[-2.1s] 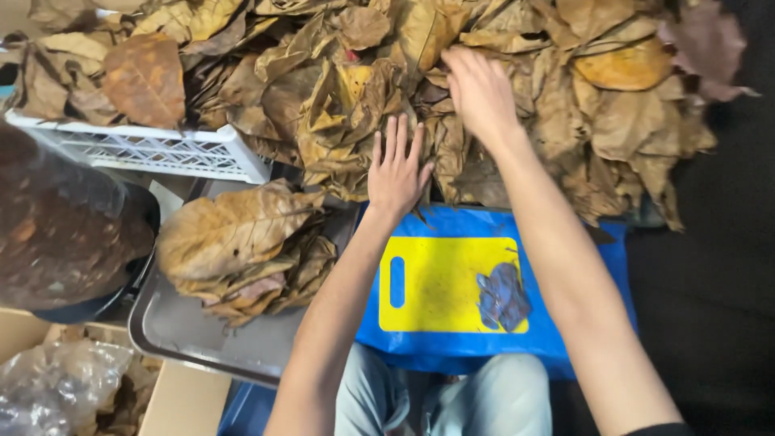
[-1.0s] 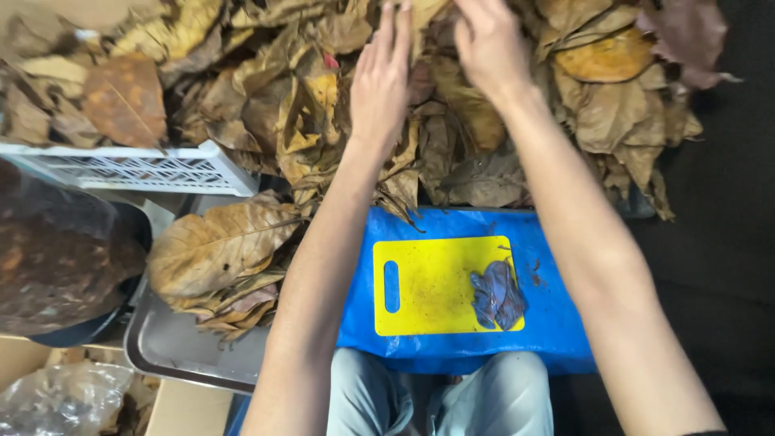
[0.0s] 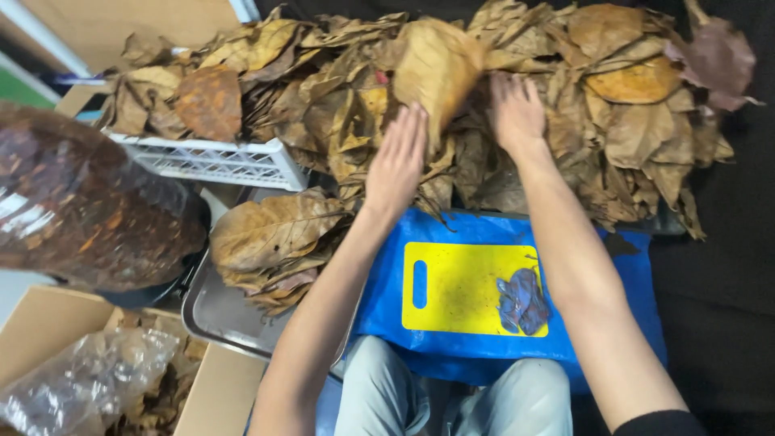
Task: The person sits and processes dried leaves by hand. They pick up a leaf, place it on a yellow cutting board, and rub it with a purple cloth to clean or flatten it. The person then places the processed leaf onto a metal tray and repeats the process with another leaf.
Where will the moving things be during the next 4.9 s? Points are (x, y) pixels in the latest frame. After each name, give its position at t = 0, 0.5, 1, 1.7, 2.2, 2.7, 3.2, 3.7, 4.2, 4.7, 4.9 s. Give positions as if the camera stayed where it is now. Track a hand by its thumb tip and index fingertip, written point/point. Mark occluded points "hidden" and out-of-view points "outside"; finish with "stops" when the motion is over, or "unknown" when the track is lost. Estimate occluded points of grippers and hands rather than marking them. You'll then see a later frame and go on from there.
tan dried leaf: (435, 73) (465, 233) (460, 286) (451, 287) (453, 287) (459, 292) (459, 310) (461, 311) (461, 306) (461, 297) (460, 297)
left hand: (411, 151)/(424, 113) (424, 294)/(442, 276) (436, 343)/(447, 325) (446, 325)/(436, 292) (454, 323)/(460, 298) (461, 316)/(460, 290) (464, 320)/(459, 296) (461, 315)/(459, 274) (458, 302)/(461, 265) (459, 280)/(461, 252) (459, 300)/(470, 276)
right hand: (488, 110)/(496, 71) (530, 247)/(532, 223) (485, 299)/(507, 274) (466, 322)/(470, 297) (460, 339)/(461, 301) (460, 356)/(465, 321) (470, 321)/(471, 299) (462, 299)/(468, 274) stops

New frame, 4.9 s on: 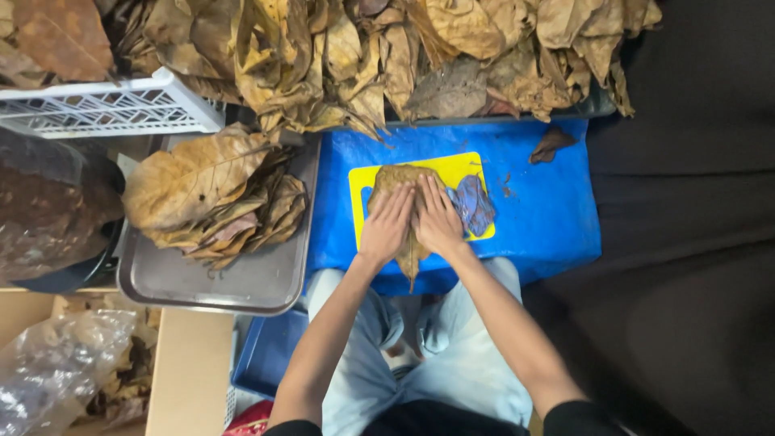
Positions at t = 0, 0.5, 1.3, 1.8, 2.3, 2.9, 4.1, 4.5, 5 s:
purple cloth: (473, 205) (469, 206) (407, 218) (429, 190) (449, 172) (418, 211) (410, 227) (417, 211) (445, 187)
left hand: (408, 216)/(415, 190) (419, 237)/(409, 203) (423, 251)/(397, 206) (429, 248)/(406, 201) (422, 251)/(411, 204) (411, 257)/(413, 228) (386, 250)/(402, 230) stops
right hand: (410, 214)/(414, 187) (451, 211)/(457, 186) (409, 224)/(389, 201) (429, 192)/(413, 168) (455, 169)/(438, 140) (419, 217)/(402, 199) (407, 227)/(388, 212) (415, 213)/(396, 198) (450, 190)/(435, 165)

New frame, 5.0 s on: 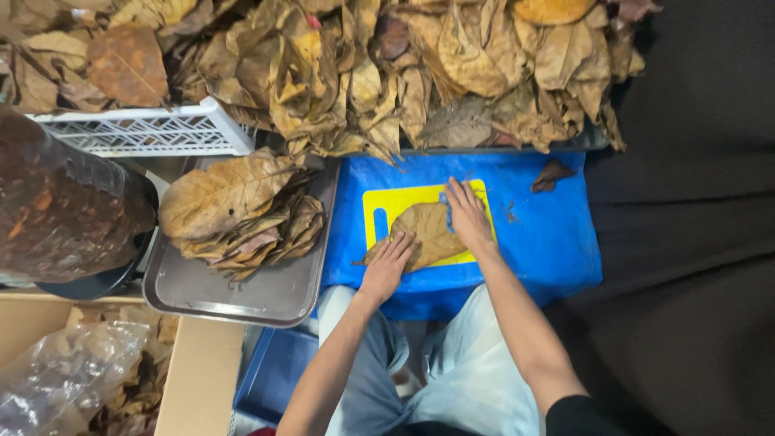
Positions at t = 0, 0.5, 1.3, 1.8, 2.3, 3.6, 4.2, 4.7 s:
purple cloth: (454, 208) (442, 246) (425, 238) (449, 220) (453, 243) (479, 208) (423, 227) (430, 211)
left hand: (398, 260)/(417, 244) (404, 244)/(409, 243) (424, 270)/(407, 236) (422, 268)/(412, 232) (430, 255)/(418, 221) (428, 278)/(425, 221) (427, 274)/(416, 239) (427, 274)/(416, 236)
right hand: (458, 211)/(445, 188) (448, 249)/(429, 230) (425, 237)/(414, 222) (451, 220)/(439, 201) (451, 239)/(447, 227) (488, 205)/(483, 184) (426, 232)/(416, 210) (433, 211)/(428, 186)

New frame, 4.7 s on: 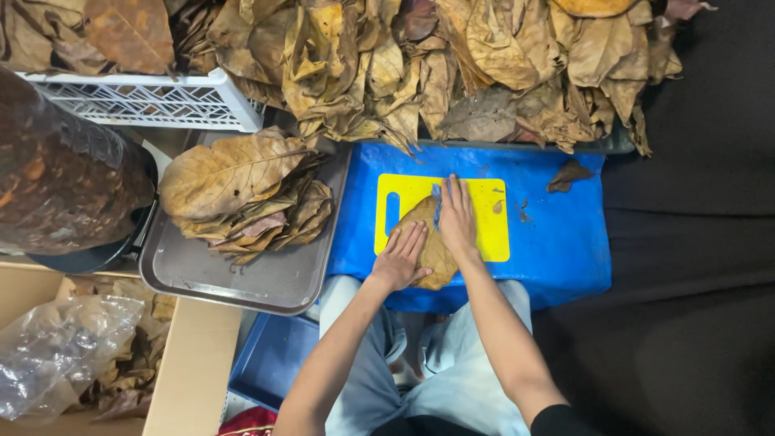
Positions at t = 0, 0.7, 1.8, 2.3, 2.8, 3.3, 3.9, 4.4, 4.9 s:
tan dried leaf: (427, 245) (432, 243) (424, 230) (423, 224) (431, 231) (425, 233) (431, 230) (424, 244) (422, 242)
purple cloth: (442, 206) (492, 212) (472, 225) (477, 240) (465, 243) (450, 237) (463, 233) (458, 230) (427, 226)
left hand: (434, 271)/(425, 231) (398, 264)/(427, 234) (436, 258)/(424, 225) (408, 246)/(427, 225) (442, 258)/(430, 218) (440, 263)/(414, 214) (431, 237)/(428, 202) (426, 258)/(428, 224) (440, 252)/(419, 208)
right hand: (445, 206)/(442, 180) (504, 203)/(505, 176) (479, 228)/(465, 208) (483, 246)/(469, 230) (469, 232)/(460, 212) (451, 234)/(436, 219) (465, 227)/(451, 210) (463, 222)/(449, 209) (436, 222)/(429, 207)

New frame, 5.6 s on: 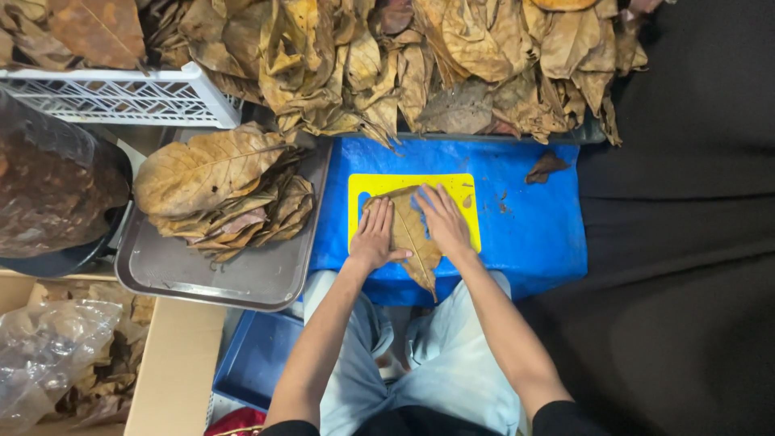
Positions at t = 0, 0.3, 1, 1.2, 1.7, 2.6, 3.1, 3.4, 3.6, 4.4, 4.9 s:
purple cloth: (427, 212) (435, 201) (413, 223) (411, 208) (409, 179) (430, 213) (410, 225) (427, 243) (437, 242) (411, 224) (435, 193)
left hand: (412, 257)/(390, 206) (412, 258)/(394, 205) (424, 261)/(407, 227) (422, 262)/(408, 223) (421, 260)/(408, 221) (422, 263)/(407, 222) (414, 258)/(406, 225) (415, 262)/(406, 223) (417, 263)/(407, 223) (393, 256)/(408, 247) (386, 254)/(419, 235)
right hand: (427, 214)/(415, 195) (438, 199)/(426, 180) (413, 225)/(400, 205) (413, 212)/(397, 193) (416, 184)/(402, 163) (432, 216)/(419, 196) (406, 209)/(403, 200) (425, 251)/(413, 227) (436, 246)/(423, 223) (412, 226)/(389, 210) (438, 194)/(424, 174)

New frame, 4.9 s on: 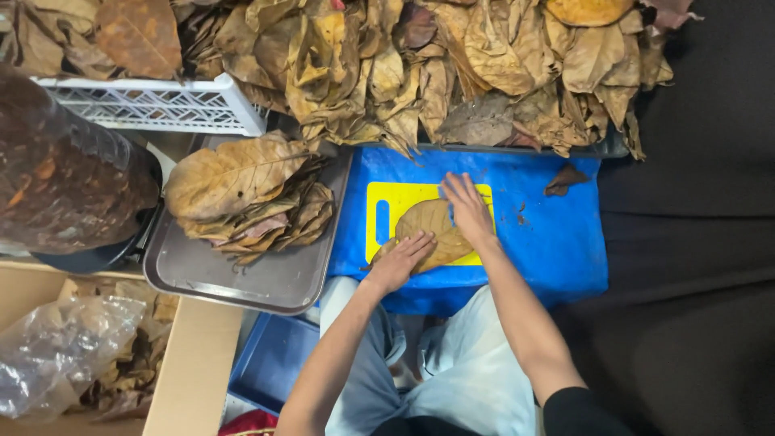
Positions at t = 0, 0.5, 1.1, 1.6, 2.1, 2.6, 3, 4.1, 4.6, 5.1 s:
tan dried leaf: (430, 233) (431, 237) (431, 239) (433, 236) (438, 234) (443, 229) (442, 225) (442, 214) (430, 214) (439, 221)
purple cloth: (454, 202) (414, 235) (429, 237) (462, 220) (514, 244) (523, 250) (523, 250) (511, 239) (463, 228) (435, 256)
left hand: (402, 261)/(435, 243) (417, 285)/(408, 256) (422, 297)/(410, 257) (419, 292)/(411, 257) (408, 274)/(414, 255) (402, 258)/(411, 249) (395, 220)/(404, 195) (424, 262)/(428, 234) (437, 276)/(433, 251) (433, 289)/(424, 266)
right hand: (455, 203)/(442, 183) (415, 221)/(401, 208) (420, 237)/(405, 219) (451, 216)/(438, 200) (499, 232)/(497, 214) (470, 247)/(464, 245) (470, 205)/(466, 196) (488, 233)/(493, 214) (456, 227)/(449, 212) (429, 268)/(416, 245)

